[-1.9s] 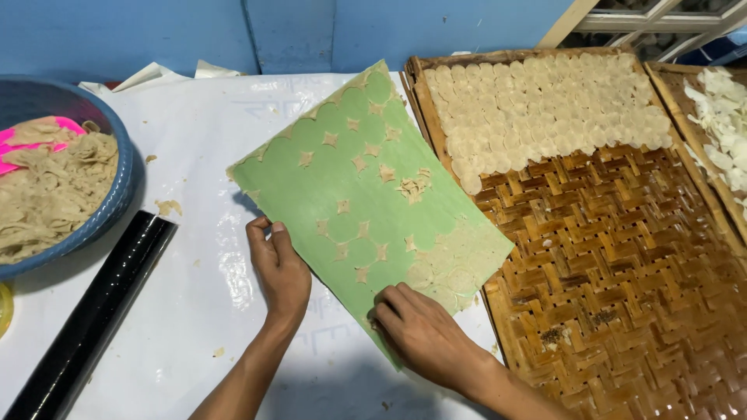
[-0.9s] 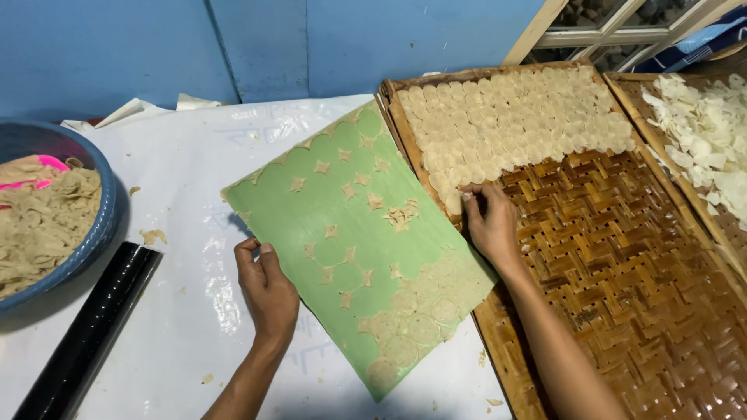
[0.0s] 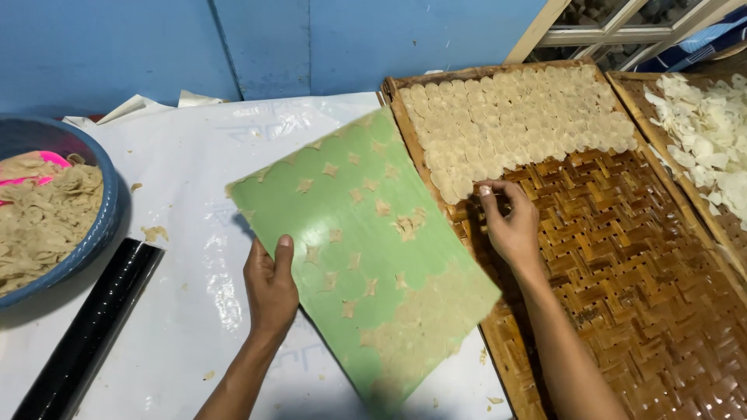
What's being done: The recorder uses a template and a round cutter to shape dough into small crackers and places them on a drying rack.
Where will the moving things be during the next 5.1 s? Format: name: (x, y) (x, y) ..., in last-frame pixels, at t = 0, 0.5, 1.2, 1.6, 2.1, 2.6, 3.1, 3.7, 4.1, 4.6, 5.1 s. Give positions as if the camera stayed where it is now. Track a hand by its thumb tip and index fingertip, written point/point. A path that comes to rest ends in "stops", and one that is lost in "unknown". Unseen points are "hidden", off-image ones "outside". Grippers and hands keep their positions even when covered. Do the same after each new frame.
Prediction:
green plastic sheet: (362, 251) (355, 224) (356, 227) (355, 226) (356, 227) (354, 229) (350, 228) (349, 227) (352, 229) stops
round dough cracker: hidden (419, 297) (412, 298) (415, 293) (426, 271) (482, 184) (480, 184) hidden hidden hidden hidden
round dough cracker: hidden hidden hidden hidden hidden hidden (451, 229) (451, 229) (451, 231) (449, 232) (486, 191)
left hand: (283, 239)/(291, 229) (298, 243)/(307, 268) (293, 245)/(304, 264) (292, 243)/(304, 262) (294, 242)/(304, 263) (295, 241)/(307, 262) (295, 243)/(302, 244) (296, 243)/(299, 238) (297, 244)/(306, 244) (297, 244)/(302, 238) (299, 247)/(301, 235)
right hand: (487, 191)/(481, 186) (422, 297)/(405, 281) (411, 304)/(413, 299) (427, 289)/(417, 283) (440, 268)/(434, 263) (481, 189)/(480, 186) (486, 201)/(485, 191) (454, 239)/(451, 230) (453, 243)/(453, 232) (459, 238)/(457, 228) (490, 192)/(494, 189)

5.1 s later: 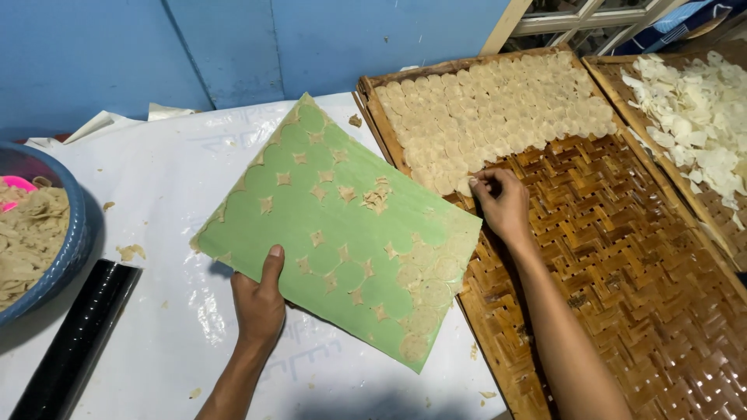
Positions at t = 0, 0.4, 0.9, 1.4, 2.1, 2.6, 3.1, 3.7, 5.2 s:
round dough cracker: hidden (429, 252) (429, 252) (425, 249) (472, 205) (494, 166) (487, 171) (487, 171) hidden
round dough cracker: hidden hidden hidden hidden hidden hidden (409, 278) (410, 278) (500, 161)
left hand: (280, 254)/(282, 242) (281, 254)/(282, 242) (277, 253)/(280, 244) (278, 252)/(283, 244) (275, 254)/(287, 257) (274, 253)/(286, 253) (272, 253)/(286, 258) (274, 254)/(285, 256) (272, 253)/(279, 243)
right hand: (473, 184)/(476, 180) (478, 176)/(480, 171) (437, 256)/(434, 245) (427, 257)/(428, 251) (485, 201)/(485, 197) (497, 169)/(499, 163) (460, 222)/(460, 213) (413, 278)/(416, 273) (498, 168)/(501, 160)

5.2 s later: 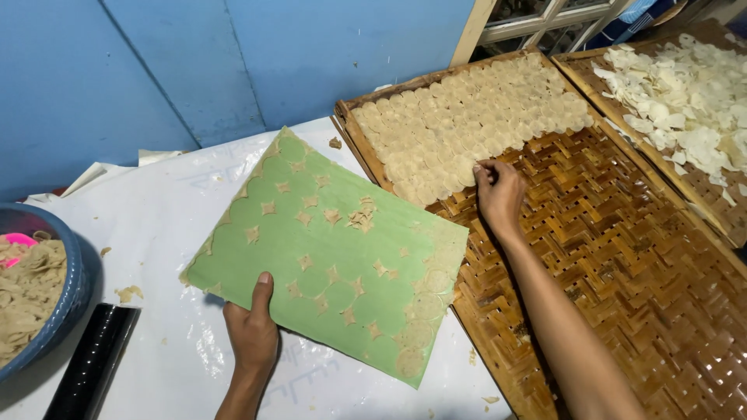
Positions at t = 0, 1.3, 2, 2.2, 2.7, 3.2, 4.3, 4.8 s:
green plastic sheet: (324, 258) (320, 247) (322, 247) (322, 247) (323, 247) (315, 240) stops
round dough cracker: (437, 281) (437, 262) (443, 243) (462, 212) (495, 162) (485, 164) hidden hidden
round dough cracker: hidden hidden hidden hidden hidden (422, 286) (419, 282) (473, 195)
left hand: (263, 280)/(271, 270) (260, 280)/(272, 280) stops
right hand: (480, 173)/(482, 165) (443, 267)/(443, 260) (456, 237)/(454, 234) (473, 209)/(473, 206) (498, 167)/(500, 162) (486, 178)/(490, 168) (430, 277)/(429, 274) (483, 192)/(480, 189)

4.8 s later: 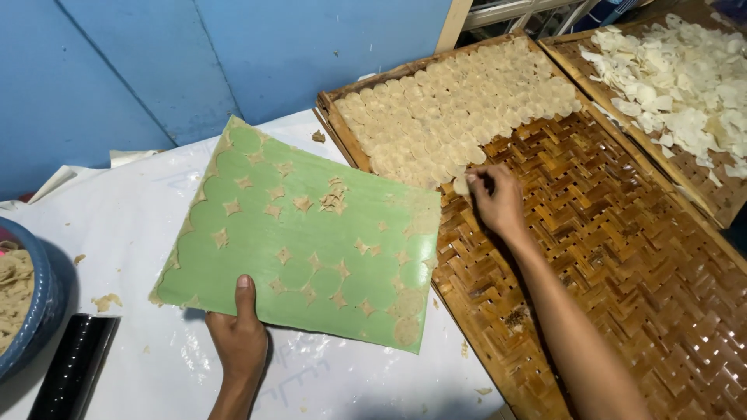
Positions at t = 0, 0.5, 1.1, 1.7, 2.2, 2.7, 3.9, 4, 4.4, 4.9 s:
green plastic sheet: (302, 238) (308, 239) (304, 234) (294, 225) (296, 226) (296, 225) (298, 225) (299, 225) (323, 236) (321, 239)
round dough cracker: (462, 184) (496, 144) (489, 150) hidden hidden hidden hidden hidden hidden hidden
round dough cracker: hidden hidden (414, 297) (407, 274) (410, 273) (410, 271) (507, 137) (500, 132) hidden hidden
round dough cracker: (406, 331) (406, 331) (406, 331) (406, 331) (406, 331) (406, 331) (406, 331) (406, 331) (406, 331) (453, 281)
left hand: (243, 283)/(257, 280) (252, 281)/(263, 288) (247, 279)/(270, 291) (243, 278)/(261, 279) (245, 278)/(263, 281) (245, 278)/(265, 284) (242, 279)/(250, 271) (245, 279)/(254, 270) (306, 304)/(317, 314) (293, 304)/(309, 312)
right hand: (472, 181)/(469, 179) (495, 147)/(499, 141) (444, 241)/(438, 236) (411, 273)/(416, 264) (412, 273)/(413, 269) (421, 266)/(418, 262) (502, 142)/(506, 130) (493, 152)/(493, 145) (446, 267)/(434, 251) (441, 297)/(440, 288)

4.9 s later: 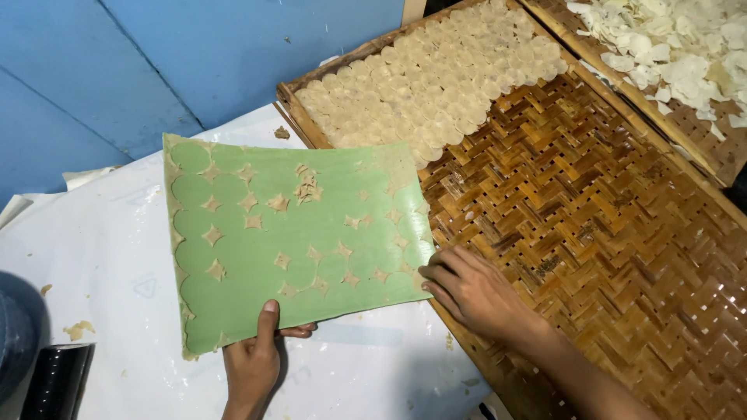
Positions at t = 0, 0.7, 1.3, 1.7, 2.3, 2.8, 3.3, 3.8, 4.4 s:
green plastic sheet: (295, 237) (298, 240) (296, 237) (302, 232) (298, 235) (182, 367) outside (188, 343) (201, 315)
small translucent round cutter: hidden hidden hidden hidden hidden (293, 199) (275, 207) (359, 284) (378, 304)
round dough cracker: (424, 281) (426, 283) (483, 133) (506, 94) (489, 117) hidden hidden hidden hidden
left hand: (271, 307)/(290, 313) (272, 308)/(294, 319) (269, 305)/(272, 294) (272, 301)/(286, 301) (263, 301)/(275, 287) (24, 407)/(50, 395) outside outside/(71, 395) outside
right hand: (425, 287)/(425, 276) (431, 278)/(435, 273) (493, 131)/(492, 125) (508, 97)/(509, 97) (418, 212)/(417, 197) (414, 251)/(409, 236) (278, 211)/(262, 183) (359, 291)/(357, 259) (379, 312)/(385, 272)

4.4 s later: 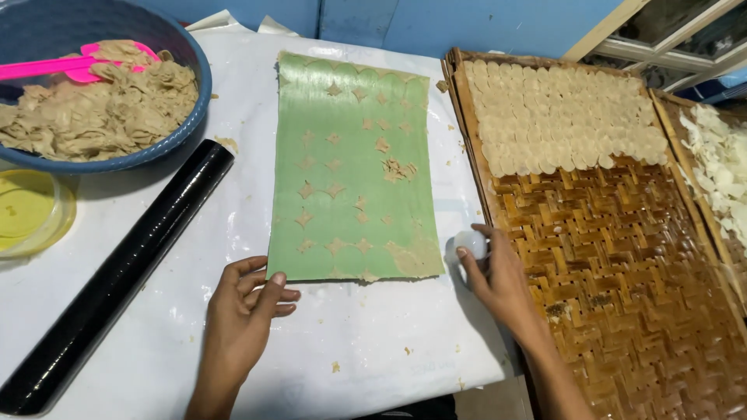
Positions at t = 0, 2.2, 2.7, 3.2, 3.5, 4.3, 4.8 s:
green plastic sheet: (354, 171) hidden hidden (455, 164) (455, 154) (450, 158) (448, 160)
round dough cracker: hidden (565, 214) (609, 162) (614, 167) hidden hidden hidden
right hand: (465, 252)/(480, 227) (571, 218)/(567, 208) (604, 164)/(608, 157) (619, 172)/(621, 171) (561, 228)/(556, 217) (533, 229)/(531, 223) (536, 227)/(538, 224)

